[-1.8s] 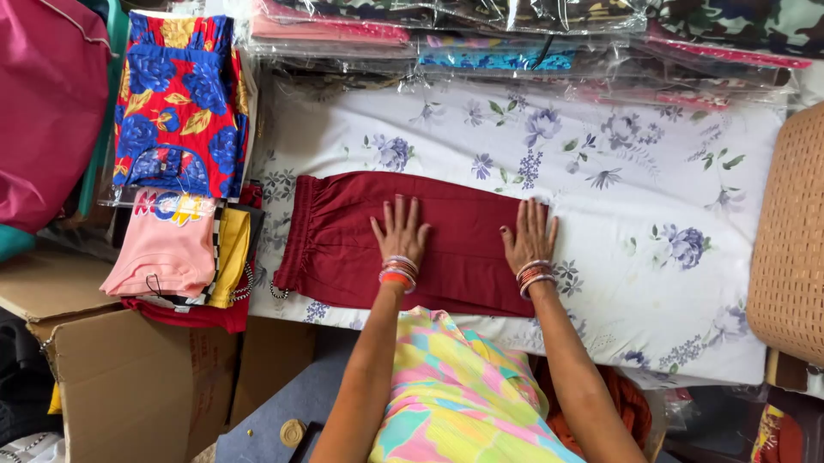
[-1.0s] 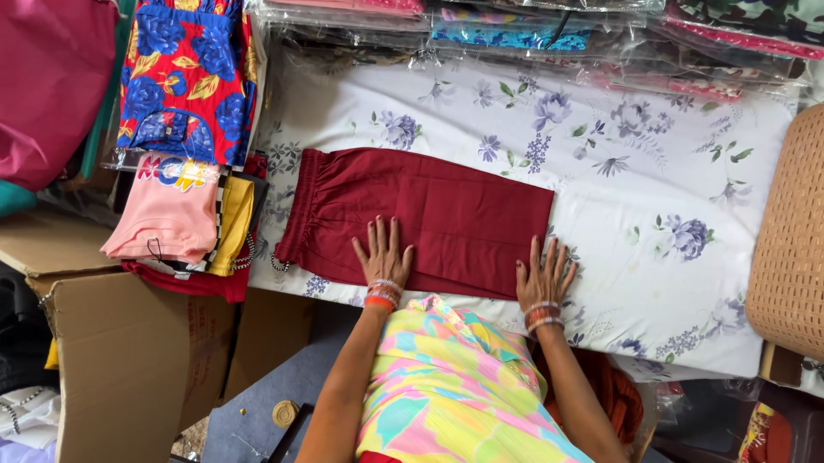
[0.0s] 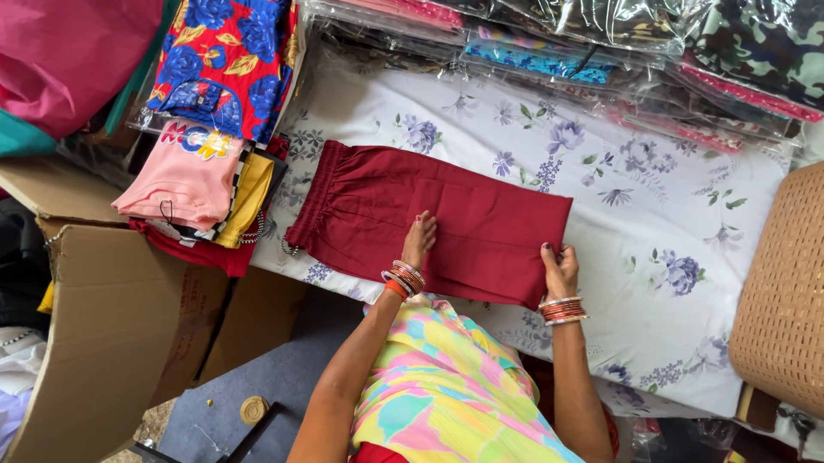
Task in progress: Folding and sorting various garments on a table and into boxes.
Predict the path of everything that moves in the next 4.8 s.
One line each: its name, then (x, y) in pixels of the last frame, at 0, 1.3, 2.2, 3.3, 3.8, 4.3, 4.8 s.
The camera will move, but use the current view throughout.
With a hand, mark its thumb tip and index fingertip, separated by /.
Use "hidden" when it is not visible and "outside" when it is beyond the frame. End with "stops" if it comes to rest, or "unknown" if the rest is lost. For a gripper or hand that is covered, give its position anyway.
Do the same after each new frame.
maroon trousers: (429, 224) (457, 229) (458, 227) (458, 227) (458, 227) (458, 227) (470, 239)
left hand: (417, 218)/(426, 210) (464, 305)/(482, 299) (422, 230)/(426, 219) (428, 191)/(426, 164) (442, 246)/(441, 213) (403, 227)/(389, 207) (420, 230)/(405, 226)
right hand: (546, 245)/(549, 247) (441, 203)/(445, 199) (505, 239)/(527, 218) (493, 195)/(522, 172) (460, 270)/(466, 239) (475, 298)/(476, 275) (501, 274)/(530, 244)

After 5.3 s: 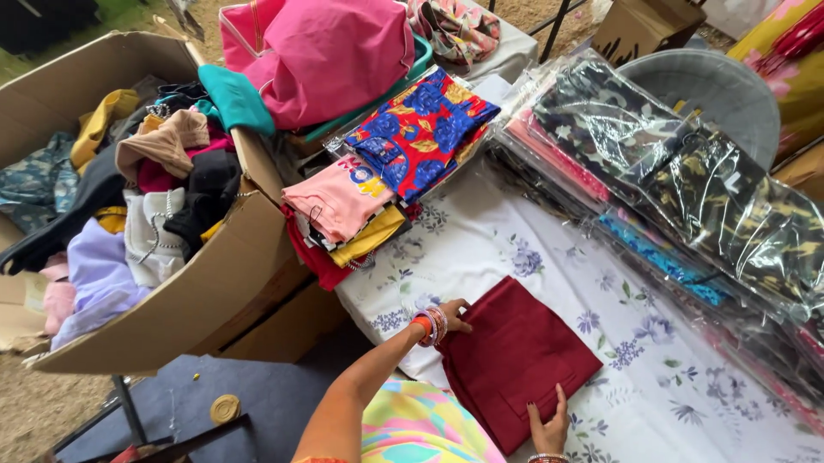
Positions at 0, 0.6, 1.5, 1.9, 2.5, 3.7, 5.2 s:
maroon trousers: (519, 360) (469, 288) (433, 99) (439, 95) (443, 71) stops
black tunic with white stitching: (71, 212) (71, 212) (71, 212) (71, 212) (71, 212) (123, 130) (77, 58)
left hand: (473, 331)/(469, 307) (447, 261)/(472, 246) (388, 91)/(404, 77) (391, 105)/(405, 86) (373, 94)/(375, 93) (51, 165)/(36, 178) (255, 33)/(254, 22)
right hand: (529, 403)/(560, 382) (482, 328)/(510, 312) (452, 152)/(475, 122) (451, 151)/(476, 129) (422, 247)/(426, 222) (420, 251)/(431, 229) (416, 245)/(422, 223)

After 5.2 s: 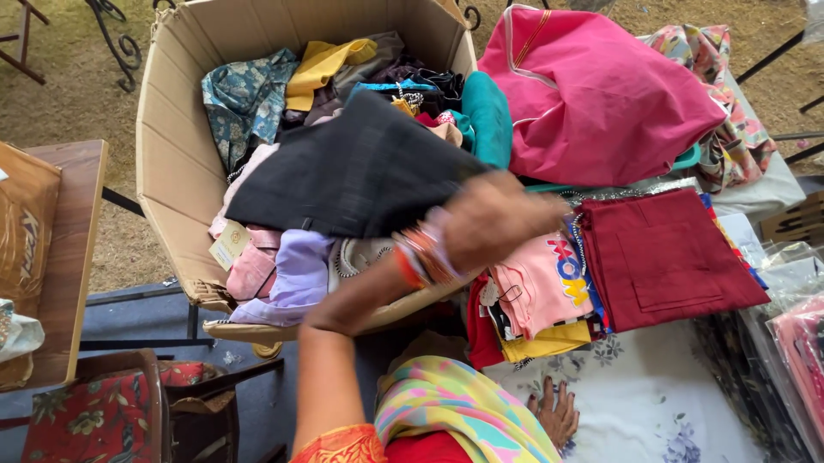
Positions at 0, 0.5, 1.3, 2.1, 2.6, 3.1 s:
black tunic with white stitching: (354, 174) (436, 243) (427, 278) outside outside outside
left hand: (549, 226)/(557, 216) (603, 434)/(614, 422) (582, 462)/outside unknown
right hand: (531, 395)/(551, 377) (562, 404)/(559, 408) (482, 439)/(484, 409) outside outside outside

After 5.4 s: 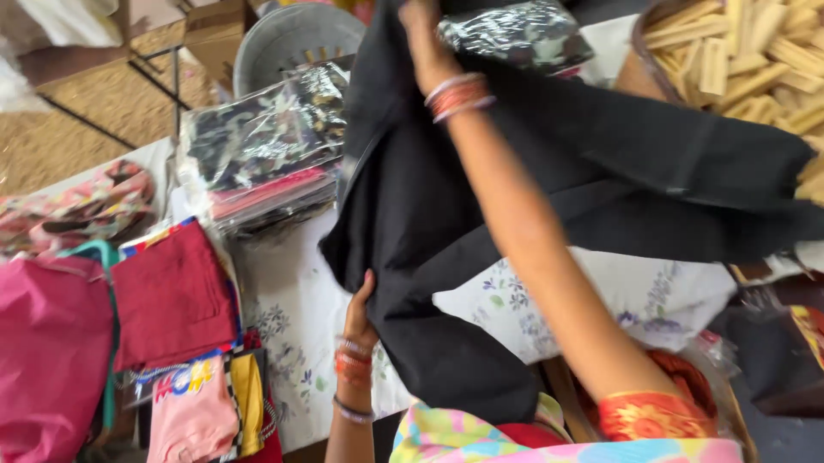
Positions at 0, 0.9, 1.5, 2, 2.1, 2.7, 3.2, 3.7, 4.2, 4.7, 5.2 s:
black tunic with white stitching: (476, 193) (410, 254) (382, 271) (388, 261) (393, 257) (437, 290) (437, 289) (448, 279) (439, 282) (444, 288) (445, 294)
left hand: (367, 273)/(390, 271) (332, 363)/(347, 357) (292, 397)/(293, 393) (284, 386)/(293, 380) (288, 383)/(297, 379) (343, 444)/(350, 436) (336, 441)/(337, 432) (359, 358)/(339, 343) (322, 369)/(291, 369) (322, 362)/(302, 347) (364, 273)/(354, 258)
right hand: (368, 26)/(372, 13) (519, 270)/(511, 264) (488, 234)/(477, 218) (496, 245)/(487, 240) (507, 236)/(500, 230) (595, 323)/(596, 314) (612, 343)/(609, 328) (575, 294)/(580, 268) (611, 266)/(632, 263) (597, 255)/(603, 247) (510, 246)/(515, 239)

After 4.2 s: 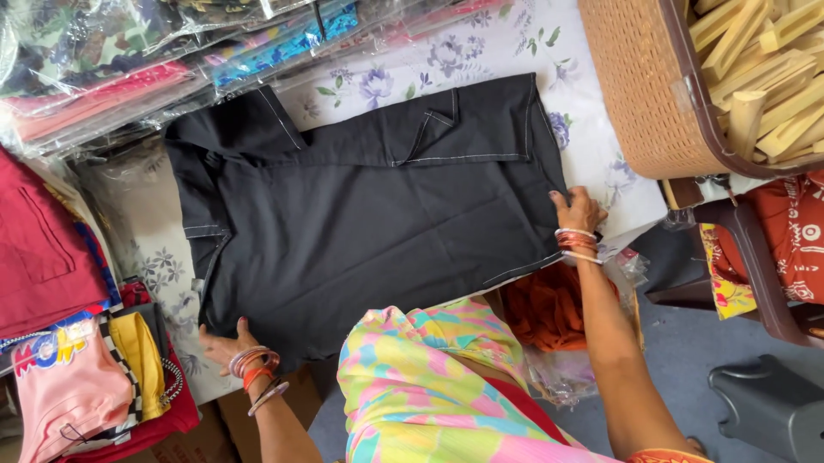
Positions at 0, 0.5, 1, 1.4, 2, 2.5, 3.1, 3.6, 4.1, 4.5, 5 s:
black tunic with white stitching: (373, 219) (380, 230) (381, 235) (388, 216) (368, 206) (368, 206) (368, 206) (368, 206) (368, 206) (368, 206) (356, 200)
left hand: (244, 323)/(203, 329) (242, 319)/(213, 307) (279, 212)/(263, 194) (237, 187)/(226, 174) (255, 207)/(221, 191) (213, 196)/(183, 195) (321, 217)/(292, 198) (256, 320)/(228, 314) (299, 318)/(268, 305) (257, 335)/(227, 332) (194, 347)/(193, 347)
right hand: (554, 194)/(574, 191) (546, 189)/(553, 180) (453, 175)/(458, 165) (467, 100)/(481, 100) (436, 96)/(448, 67) (496, 118)/(511, 92) (463, 177)/(472, 142) (557, 214)/(583, 191) (439, 265)/(447, 229) (536, 231)/(564, 204) (519, 224)/(549, 197)

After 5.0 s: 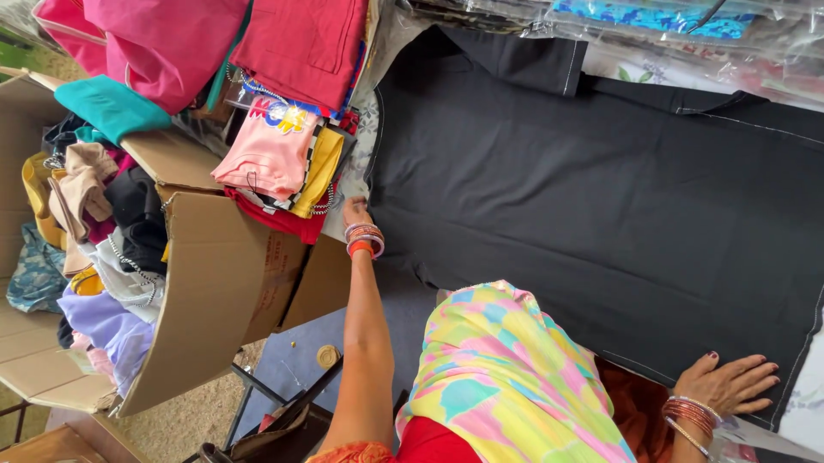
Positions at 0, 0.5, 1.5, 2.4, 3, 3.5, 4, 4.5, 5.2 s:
black tunic with white stitching: (579, 206) (569, 207) (566, 225) (566, 225) (566, 225) (566, 225) (566, 225) (566, 225) (565, 214)
left hand: (362, 200)/(360, 199) (351, 204)/(346, 208) (460, 223)/(452, 196) (452, 149)/(438, 126) (561, 193)/(573, 162) (424, 93)/(402, 73) (532, 198)/(524, 163) (387, 226)/(370, 206) (382, 256)/(350, 250)
right hand: (713, 353)/(766, 358) (713, 355)/(767, 359) (627, 302)/(662, 281) (764, 257)/(818, 246) (630, 193)/(646, 158) (816, 217)/outside (684, 209)/(736, 194) (743, 367)/(800, 378) (612, 392)/(647, 369)

